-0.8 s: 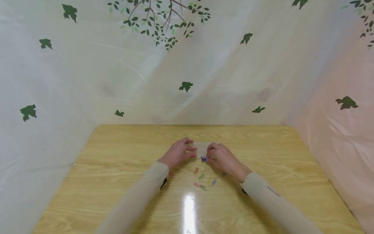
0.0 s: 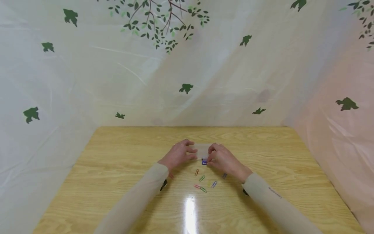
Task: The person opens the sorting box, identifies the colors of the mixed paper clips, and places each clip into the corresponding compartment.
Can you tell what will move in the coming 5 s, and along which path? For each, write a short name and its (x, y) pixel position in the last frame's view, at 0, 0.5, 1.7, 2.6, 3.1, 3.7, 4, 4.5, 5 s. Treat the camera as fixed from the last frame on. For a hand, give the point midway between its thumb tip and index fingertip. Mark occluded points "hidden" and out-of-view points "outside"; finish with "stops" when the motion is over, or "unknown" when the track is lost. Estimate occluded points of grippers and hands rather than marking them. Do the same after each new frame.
left hand: (198, 154) (197, 156) (194, 149) stops
right hand: (208, 164) (216, 154) (219, 150) (221, 137) (222, 133) (222, 136) (221, 140) stops

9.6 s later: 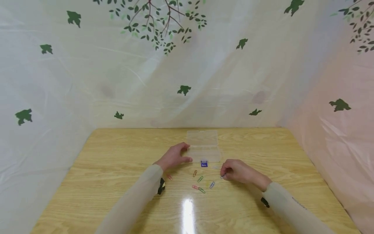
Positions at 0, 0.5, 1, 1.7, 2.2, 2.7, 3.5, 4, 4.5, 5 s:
blue paper clip: (223, 176) (223, 177) (222, 177) (221, 167) (220, 159) (216, 152) (212, 154) (212, 157) stops
right hand: (224, 176) (224, 177) (223, 177) (223, 166) (222, 158) (218, 152) (214, 154) (214, 154) (214, 154) (211, 161)

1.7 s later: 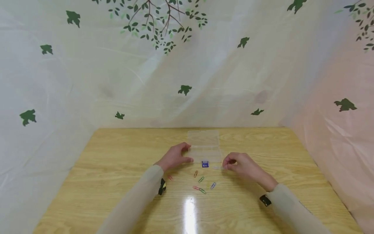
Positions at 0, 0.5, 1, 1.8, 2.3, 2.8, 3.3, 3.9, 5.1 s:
blue paper clip: (223, 168) (222, 160) (218, 153) (213, 155) stops
right hand: (224, 167) (223, 159) (219, 153) (215, 155) (215, 155) (216, 155) (213, 162) (211, 173) (200, 180)

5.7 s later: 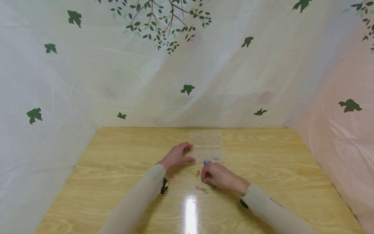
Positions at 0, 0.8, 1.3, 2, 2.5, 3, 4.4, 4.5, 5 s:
green paper clip: (203, 181) (212, 167) (218, 153) (219, 147) (218, 146) (218, 146) (217, 149) stops
right hand: (204, 180) (213, 166) (219, 153) (220, 146) (220, 146) (220, 146) (217, 149) (216, 150) (214, 156)

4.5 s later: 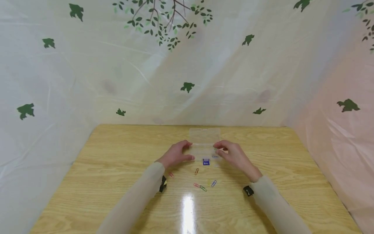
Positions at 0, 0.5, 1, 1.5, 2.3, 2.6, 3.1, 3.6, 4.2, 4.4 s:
right hand: (215, 149) (214, 156) (217, 162) (217, 165) (219, 168) (220, 169) (221, 171) (221, 172) (220, 165) (219, 161)

